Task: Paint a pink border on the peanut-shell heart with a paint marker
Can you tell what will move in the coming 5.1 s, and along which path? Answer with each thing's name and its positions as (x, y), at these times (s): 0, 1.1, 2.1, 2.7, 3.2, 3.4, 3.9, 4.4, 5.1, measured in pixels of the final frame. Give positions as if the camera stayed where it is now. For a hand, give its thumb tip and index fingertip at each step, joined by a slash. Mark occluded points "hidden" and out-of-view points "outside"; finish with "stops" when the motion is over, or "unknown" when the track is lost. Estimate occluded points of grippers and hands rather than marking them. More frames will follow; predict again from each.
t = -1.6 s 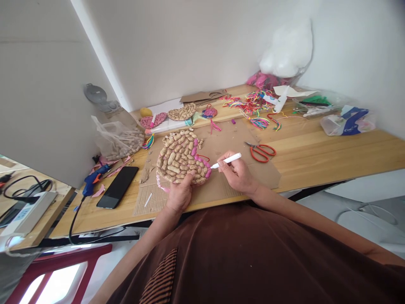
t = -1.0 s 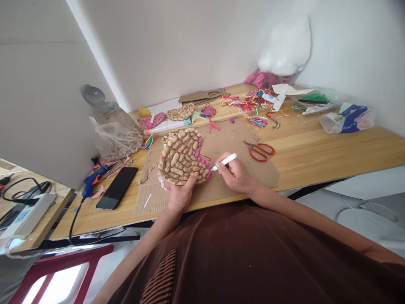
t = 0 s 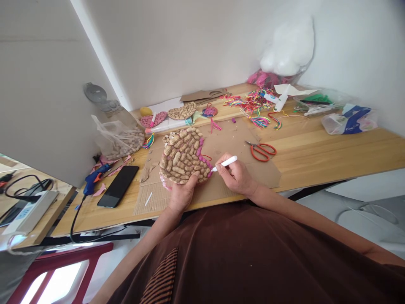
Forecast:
large peanut-shell heart: (184, 157) (188, 158) (185, 159) (181, 162) stops
left hand: (198, 171)/(187, 158) (201, 172)/(194, 160) (198, 172)/(191, 160) (194, 169)/(184, 158) (193, 169)/(183, 157) (192, 169)/(183, 158) stops

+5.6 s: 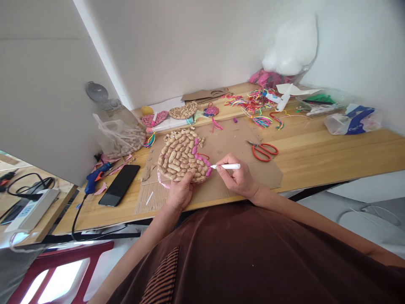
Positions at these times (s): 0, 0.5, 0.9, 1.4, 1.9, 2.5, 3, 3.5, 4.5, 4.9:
left hand: (195, 168)/(183, 156) (194, 166)/(184, 156) (194, 166)/(185, 155) (196, 166)/(185, 154) (196, 168)/(186, 156) (197, 169)/(186, 156) (199, 170)/(191, 158) stops

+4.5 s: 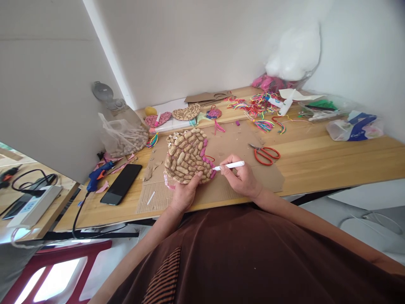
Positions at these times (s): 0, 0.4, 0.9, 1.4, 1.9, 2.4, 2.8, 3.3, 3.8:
white paint marker: (229, 165) (228, 166) (228, 167) (229, 166) (229, 166) (229, 167) (218, 185) stops
right hand: (221, 167)/(222, 170) (220, 167)/(221, 171) (221, 167)/(222, 171) (221, 167)/(222, 171) (221, 166)/(221, 169) (221, 167)/(223, 171) (212, 185)/(210, 187) stops

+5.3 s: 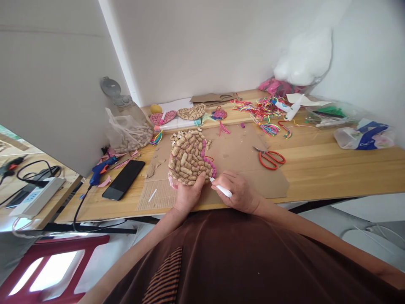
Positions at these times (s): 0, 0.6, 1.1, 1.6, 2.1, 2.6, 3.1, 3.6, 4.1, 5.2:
white paint marker: (221, 187) (221, 187) (226, 178) (227, 177) (228, 174) (223, 182) (226, 179) stops
right hand: (215, 186)/(216, 190) (215, 184)/(217, 188) (219, 179)/(219, 181) (219, 178)/(219, 178) (221, 175)/(221, 177) (218, 180)/(218, 183) (220, 178)/(219, 178) (220, 178)/(219, 180) (220, 179)/(220, 182) (219, 179)/(218, 179)

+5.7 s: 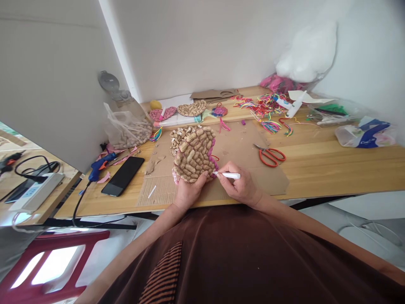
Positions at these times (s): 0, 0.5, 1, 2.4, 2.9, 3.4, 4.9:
large peanut-shell heart: (195, 155) (196, 156) (188, 156) stops
left hand: (207, 171)/(202, 158) (206, 171)/(201, 158) (201, 167)/(193, 155) (203, 168)/(194, 155) (201, 167)/(190, 153) (199, 166)/(189, 153) (200, 167)/(187, 152)

